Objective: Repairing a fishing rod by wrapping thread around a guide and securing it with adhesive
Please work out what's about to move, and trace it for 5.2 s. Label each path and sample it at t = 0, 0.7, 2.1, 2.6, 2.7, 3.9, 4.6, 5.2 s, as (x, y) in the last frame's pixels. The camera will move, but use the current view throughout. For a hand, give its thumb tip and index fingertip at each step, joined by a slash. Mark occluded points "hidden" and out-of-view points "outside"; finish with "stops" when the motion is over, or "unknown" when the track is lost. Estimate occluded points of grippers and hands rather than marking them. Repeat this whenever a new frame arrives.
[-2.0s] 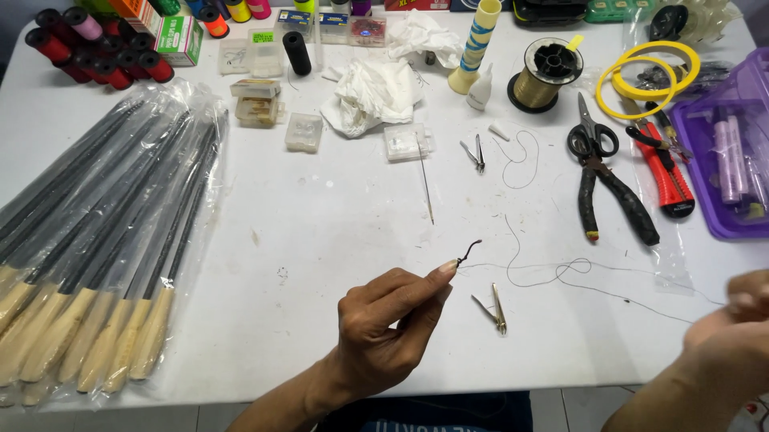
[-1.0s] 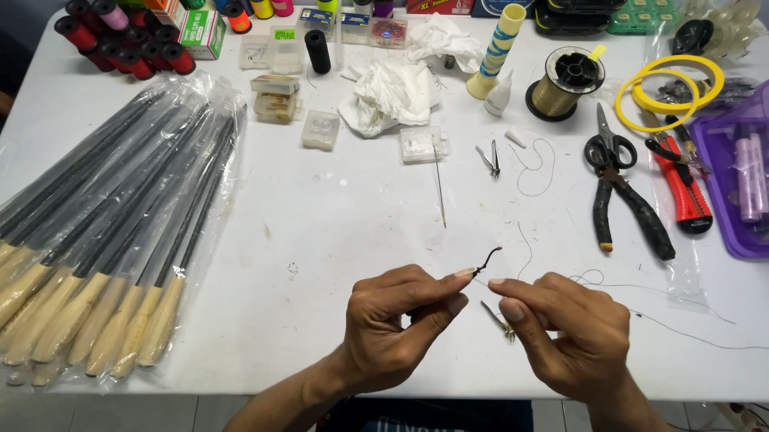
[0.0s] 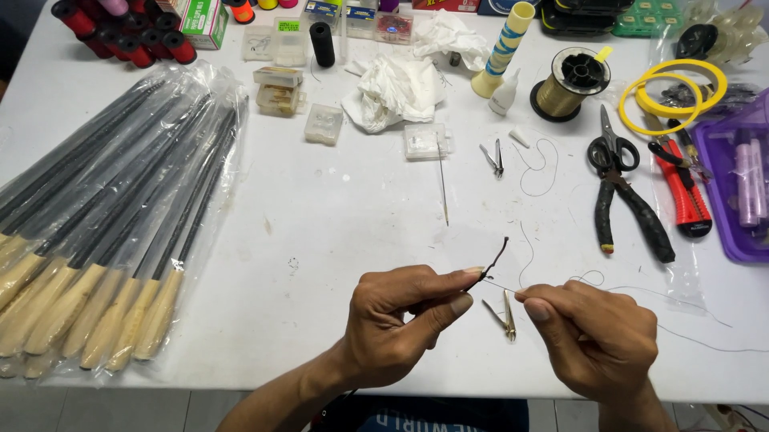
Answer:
thin black fishing rod tip with guide: (479, 277) (482, 281) (486, 288) (486, 287) (488, 286) (490, 291) (496, 296) (498, 287)
left hand: (464, 301)/(474, 274) (465, 299)/(477, 276) (472, 303)/(490, 302) (481, 309)/(472, 311) (480, 309)/(477, 309) (490, 318)/(482, 299) (487, 315)/(494, 303) (471, 305)/(491, 285)

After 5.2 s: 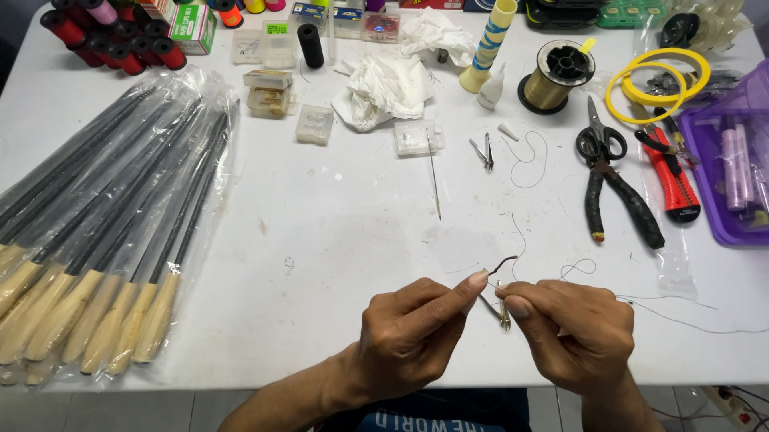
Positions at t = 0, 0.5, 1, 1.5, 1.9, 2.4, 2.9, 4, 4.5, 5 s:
thin black fishing rod tip with guide: (484, 278) (479, 271) (479, 271) (482, 274) (488, 288) (475, 275) (471, 269) (474, 267) (479, 271) (479, 278)
long black wrapping thread: (495, 288) (495, 284) (494, 270) (530, 286) (460, 240) (546, 244) (536, 236) (486, 265) (496, 264) (511, 262)
right hand: (516, 298)/(507, 294) (514, 301)/(500, 268) (498, 290)/(488, 284) (556, 290)/(549, 283) (457, 228)/(458, 230) (559, 228)/(557, 240) (653, 164)/(683, 140) (494, 262)/(487, 266) (516, 267)/(505, 270) (515, 293)/(521, 250)

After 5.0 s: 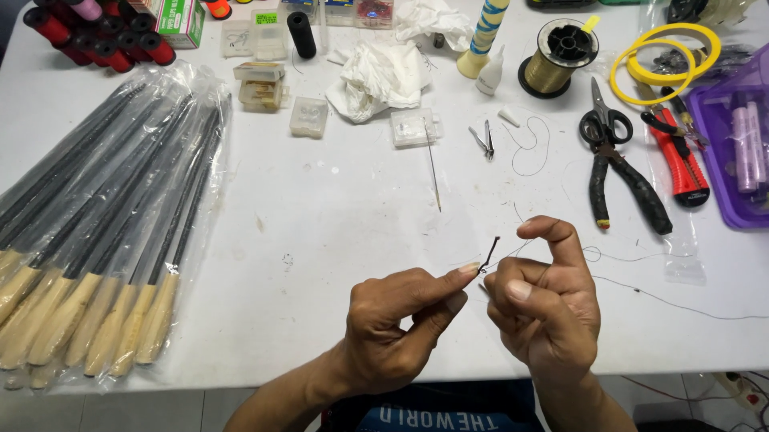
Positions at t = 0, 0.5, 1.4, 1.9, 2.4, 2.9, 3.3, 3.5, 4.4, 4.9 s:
long black wrapping thread: (511, 253) (521, 248) (508, 249) (525, 245) (521, 247) (522, 246) (514, 239) (491, 258) (512, 257) (480, 232)
left hand: (457, 297)/(470, 272) (455, 298)/(471, 268) (464, 300)/(467, 297) (464, 297)/(479, 291) (472, 292)/(469, 270) (470, 295)/(470, 271) (466, 292)/(475, 271) (461, 290)/(469, 270) (455, 286)/(465, 266) (455, 287)/(465, 267)
right hand: (516, 285)/(522, 240) (519, 281)/(525, 237) (521, 280)/(528, 239) (517, 279)/(524, 236) (522, 288)/(529, 244) (515, 279)/(525, 238) (516, 277)/(525, 237) (496, 279)/(492, 235) (545, 284)/(527, 262) (483, 232)/(488, 232)

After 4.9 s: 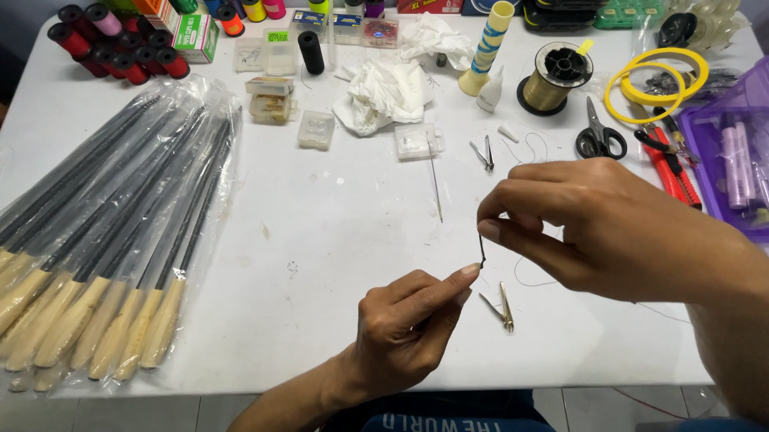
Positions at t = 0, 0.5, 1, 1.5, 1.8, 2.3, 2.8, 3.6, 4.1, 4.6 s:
long black wrapping thread: (483, 236) (520, 258) (488, 258) (524, 255) (529, 254) (489, 269) (487, 280) stops
left hand: (458, 290)/(469, 269) (455, 288)/(467, 266) (457, 288)/(470, 265) (454, 284)/(463, 263) (456, 285)/(466, 265) (460, 289)/(467, 267) (462, 296)/(470, 271) (460, 298)/(473, 269) (472, 302)/(464, 290) (470, 298)/(469, 284)
right hand: (487, 235)/(490, 237) (533, 259)/(550, 267) (499, 266)/(489, 260) (552, 260)/(544, 262) (564, 269)/(550, 206) (506, 280)/(481, 268) (502, 294)/(496, 285) (501, 289)/(506, 280) stops

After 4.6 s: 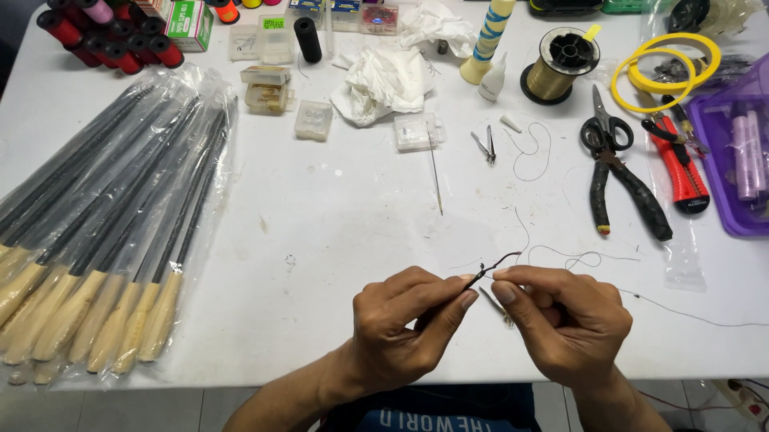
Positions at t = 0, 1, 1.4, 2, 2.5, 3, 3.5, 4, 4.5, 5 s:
thin black fishing rod tip with guide: (476, 277) (474, 266) (473, 266) (474, 265) (472, 262) (476, 265) (481, 271) (479, 275) stops
long black wrapping thread: (491, 277) (509, 287) (495, 268) (477, 269) (478, 278) (489, 260) (519, 257) stops
left hand: (470, 295)/(469, 281) (458, 289)/(467, 267) (457, 287)/(468, 267) (457, 286)/(468, 265) (454, 283)/(464, 262) (458, 286)/(469, 266) (463, 292)/(474, 269) (466, 302)/(475, 270) (465, 299)/(477, 268) (470, 300)/(465, 299)
right hand: (500, 286)/(504, 275) (564, 270)/(508, 224) (517, 254)/(488, 235) (473, 272)/(465, 259) (509, 343)/(455, 275) (502, 263)/(497, 265) (521, 289)/(525, 246) (527, 289)/(536, 248) stops

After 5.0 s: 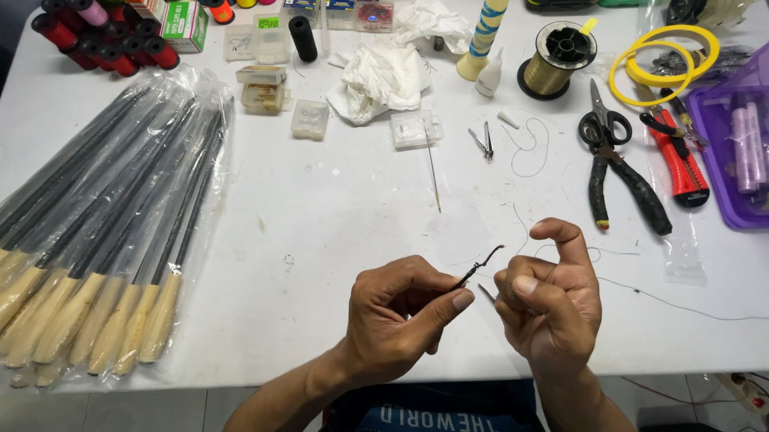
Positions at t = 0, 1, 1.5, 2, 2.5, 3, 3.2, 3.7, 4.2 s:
thin black fishing rod tip with guide: (470, 272) (474, 279) (463, 272) (445, 263) (454, 269) (454, 274) stops
long black wrapping thread: (518, 251) (520, 251) (493, 267) (555, 272) (505, 288) (488, 283) (484, 280) (562, 261) (559, 261)
gold nail clipper: (487, 293) (487, 293) (494, 295) (498, 296) (522, 302) (519, 282) (511, 276) (501, 284) (495, 295)
left hand: (465, 297)/(460, 296) (480, 306)/(479, 281) (482, 283)/(478, 284) (465, 273)/(461, 277) (471, 280)/(470, 280) stops
right hand: (524, 283)/(534, 241) (517, 280)/(528, 240) (500, 276)/(510, 241) (505, 316)/(524, 291) (527, 330)/(519, 317) (525, 302)/(565, 242) (513, 301)/(553, 252) (506, 316)/(550, 282) (496, 324)/(544, 297)

